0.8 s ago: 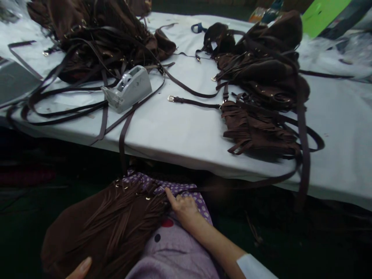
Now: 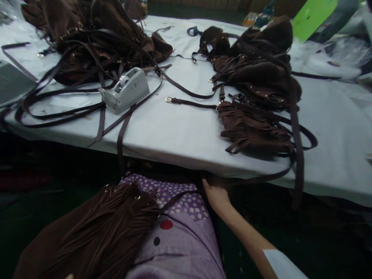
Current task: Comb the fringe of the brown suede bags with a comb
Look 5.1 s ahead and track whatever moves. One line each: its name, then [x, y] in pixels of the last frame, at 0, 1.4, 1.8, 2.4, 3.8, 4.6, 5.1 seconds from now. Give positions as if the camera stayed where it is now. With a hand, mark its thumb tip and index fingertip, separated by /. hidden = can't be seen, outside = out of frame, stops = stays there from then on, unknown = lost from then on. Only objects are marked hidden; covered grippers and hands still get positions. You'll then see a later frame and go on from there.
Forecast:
brown suede fringed bag: hidden hidden hidden hidden [111, 210] [95, 210] [117, 209]
small pale comb: hidden hidden hidden [189, 180] [128, 204] [153, 195] [178, 188]
right hand: [211, 191]/[203, 178] [184, 204]/[174, 188] [174, 209]/[159, 192] [198, 193]/[192, 175] [151, 219]/[142, 192] [169, 213]/[153, 195] [188, 195]/[180, 182]

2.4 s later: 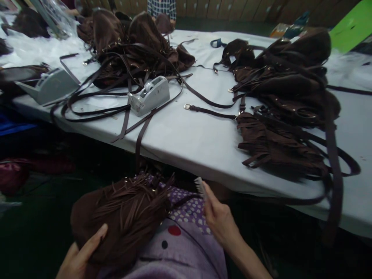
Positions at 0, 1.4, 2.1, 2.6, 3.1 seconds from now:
brown suede fringed bag: hidden [125, 203] [113, 200] [130, 203] [109, 194]
small pale comb: [201, 188] [142, 200] [163, 197] [189, 195] [162, 200]
right hand: [210, 203]/[205, 184] [160, 219]/[156, 192] [177, 218]/[163, 196] [198, 204]/[191, 188] [180, 216]/[165, 197]

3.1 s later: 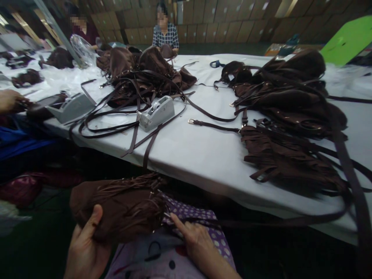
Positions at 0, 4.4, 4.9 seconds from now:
small pale comb: [168, 217] [273, 203] [325, 181]
left hand: [104, 205]/[103, 193] [190, 151]/[191, 149] [191, 158]/[190, 154]
right hand: [188, 236]/[172, 214] [265, 199]/[264, 190] [328, 181]/[322, 188]

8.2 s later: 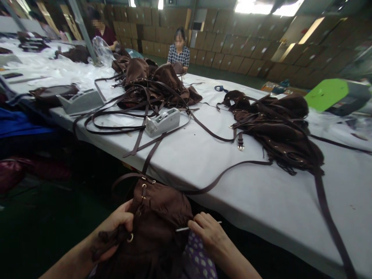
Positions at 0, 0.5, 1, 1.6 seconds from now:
brown suede fringed bag: [154, 231] [168, 225] [159, 229] [154, 226]
small pale comb: [185, 229] [184, 213] [181, 207] [179, 203]
left hand: [132, 225]/[142, 205] [168, 226]/[169, 201] [146, 237]/[142, 226] [144, 237]/[142, 227]
right hand: [195, 226]/[189, 225] [188, 228]/[187, 206] [214, 232]/[212, 215] [191, 228]/[181, 204]

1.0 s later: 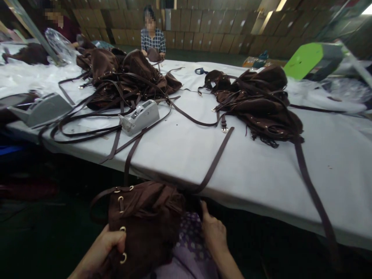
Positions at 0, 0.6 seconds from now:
right hand: [207, 218]/[204, 202] [181, 220]/[169, 198]

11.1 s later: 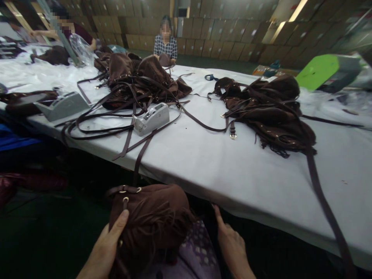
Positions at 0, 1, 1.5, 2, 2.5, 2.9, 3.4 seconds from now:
brown suede fringed bag: [152, 226] hidden hidden [120, 229] [148, 229] [148, 226] [155, 229]
small pale comb: hidden [180, 212] [202, 206] [202, 214] [192, 211] [183, 209] [147, 236]
right hand: [226, 231]/[214, 205] [193, 236]/[188, 213] [213, 228]/[204, 205] [199, 225]/[198, 208] [173, 216]/[173, 209] [176, 213]/[174, 207] [168, 233]/[157, 225]

